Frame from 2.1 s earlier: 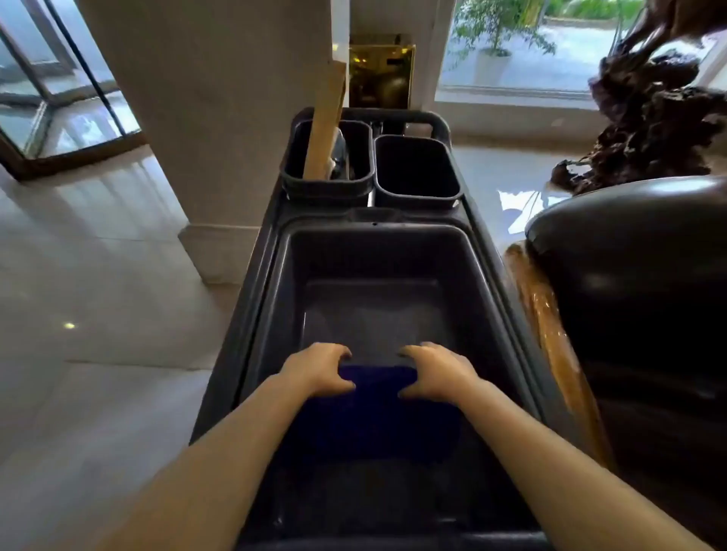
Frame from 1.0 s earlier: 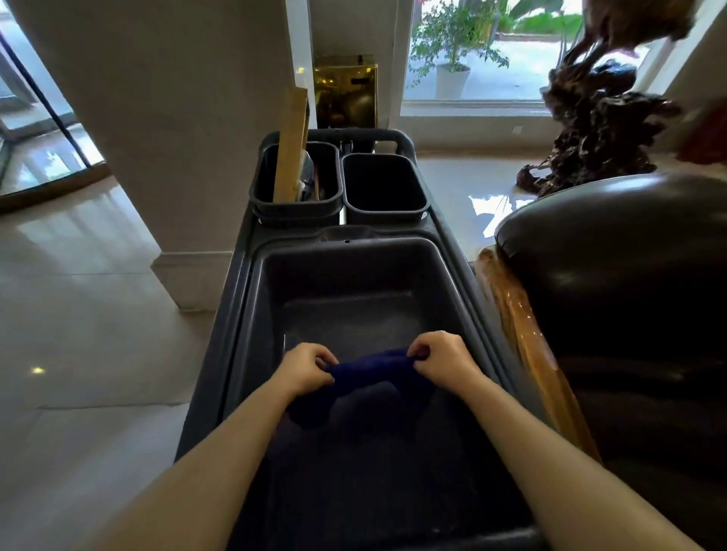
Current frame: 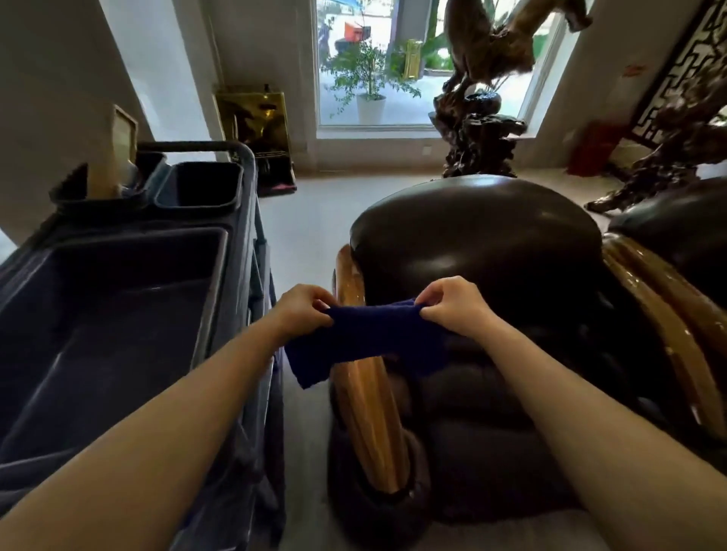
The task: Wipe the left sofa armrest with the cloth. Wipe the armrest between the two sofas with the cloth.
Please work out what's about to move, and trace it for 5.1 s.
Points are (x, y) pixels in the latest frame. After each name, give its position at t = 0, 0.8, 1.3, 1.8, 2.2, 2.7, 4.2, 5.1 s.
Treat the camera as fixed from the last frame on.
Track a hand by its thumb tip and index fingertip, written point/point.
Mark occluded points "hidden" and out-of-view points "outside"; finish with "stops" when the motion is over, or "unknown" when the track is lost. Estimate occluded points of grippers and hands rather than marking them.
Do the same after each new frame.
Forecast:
blue cloth: (369, 334) (369, 403) (372, 374) (362, 350) (356, 311) (352, 293) (350, 288) (450, 227)
left hand: (329, 323)/(342, 312) (344, 401)/(354, 391) (352, 362)/(343, 341) (360, 354)/(351, 335) (352, 312)/(345, 296) (350, 304)/(347, 285) (346, 300)/(340, 286) (433, 219)/(446, 206)
right hand: (419, 314)/(414, 308) (398, 402)/(394, 393) (389, 363)/(398, 343) (364, 351)/(375, 330) (355, 311)/(365, 292) (353, 301)/(359, 281) (355, 292)/(346, 281) (461, 222)/(456, 212)

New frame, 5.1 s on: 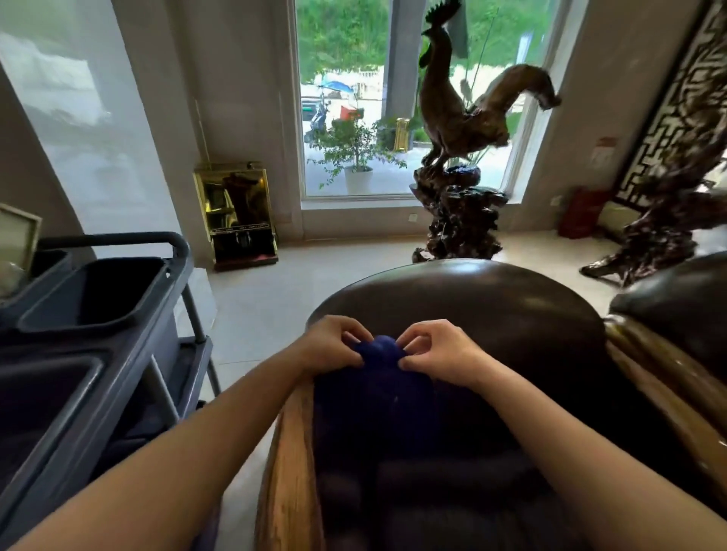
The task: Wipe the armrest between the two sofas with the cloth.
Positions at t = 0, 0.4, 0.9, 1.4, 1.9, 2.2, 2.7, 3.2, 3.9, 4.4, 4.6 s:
blue cloth: (377, 386) (603, 472) outside outside outside outside outside (724, 442) (668, 391) (641, 362) (633, 361)
left hand: (360, 363)/(376, 345) (573, 446)/(600, 418) outside outside outside outside outside/(706, 428) (696, 423)/(675, 402) (675, 409)/(665, 385) (644, 364)/(629, 343) (635, 367)/(619, 345)
right hand: (401, 366)/(394, 352) (644, 459)/(628, 430) outside outside outside outside outside (705, 424)/(702, 403) (676, 401)/(676, 378) (646, 369)/(633, 349) (641, 368)/(628, 349)

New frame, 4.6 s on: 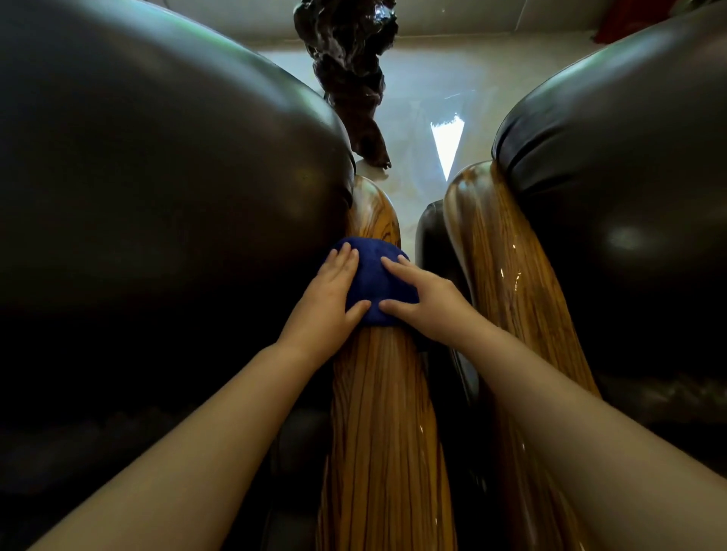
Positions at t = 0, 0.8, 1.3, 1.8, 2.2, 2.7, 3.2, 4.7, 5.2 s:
blue cloth: (373, 282) (398, 398) hidden hidden hidden outside outside (536, 298) (527, 285)
left hand: (367, 297)/(352, 240) (381, 395)/(386, 369) unknown
right hand: (379, 301)/(383, 251) (413, 391)/(412, 362) unknown

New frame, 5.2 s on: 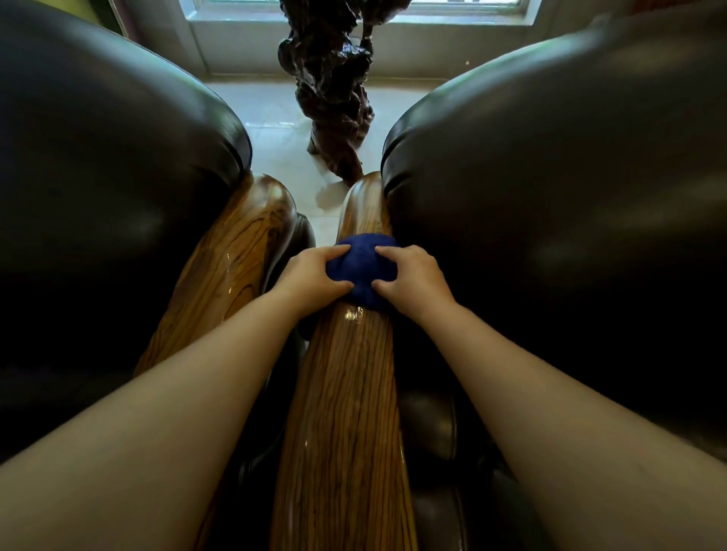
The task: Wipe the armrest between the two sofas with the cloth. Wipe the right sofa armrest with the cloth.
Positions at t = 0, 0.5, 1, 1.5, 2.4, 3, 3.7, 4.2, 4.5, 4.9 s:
blue cloth: (363, 269) (381, 383) hidden hidden hidden outside outside outside outside outside
left hand: (350, 282)/(347, 241) (340, 358)/(361, 330) unknown
right hand: (372, 279)/(378, 240) (417, 364)/(404, 323) unknown

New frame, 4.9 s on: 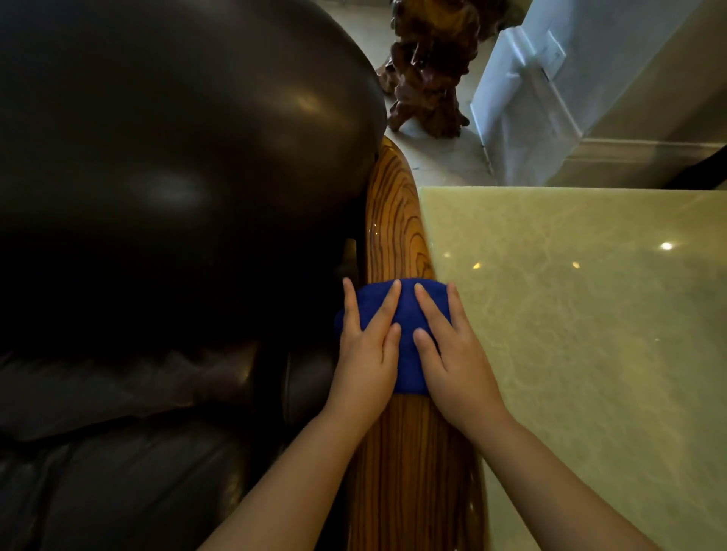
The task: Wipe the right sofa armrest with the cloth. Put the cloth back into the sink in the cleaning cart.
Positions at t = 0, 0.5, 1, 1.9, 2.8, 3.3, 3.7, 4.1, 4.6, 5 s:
blue cloth: (403, 334) (406, 306) (403, 239) hidden hidden hidden hidden hidden hidden hidden
left hand: (401, 317)/(406, 275) (397, 320)/(407, 269) (390, 234)/(397, 198) unknown
right hand: (414, 324)/(420, 277) (414, 321)/(414, 267) (405, 239)/(408, 201) unknown

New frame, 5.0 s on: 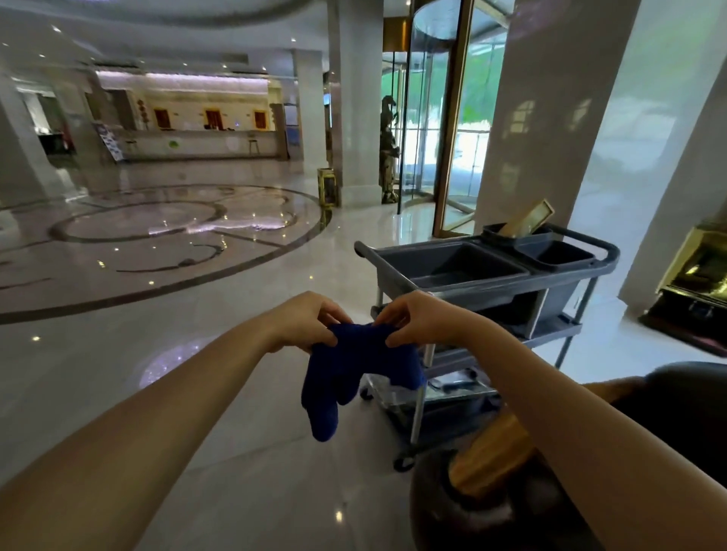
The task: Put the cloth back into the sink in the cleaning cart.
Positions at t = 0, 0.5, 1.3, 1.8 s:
blue cloth: (357, 361) (352, 226) (422, 236) (433, 272)
left hand: (334, 341)/(353, 323) (345, 210)/(359, 208) (416, 227)/(426, 229) (430, 263)/(439, 268)
right hand: (387, 340)/(373, 326) (373, 219)/(370, 213) (434, 232)/(433, 230) (442, 274)/(444, 273)

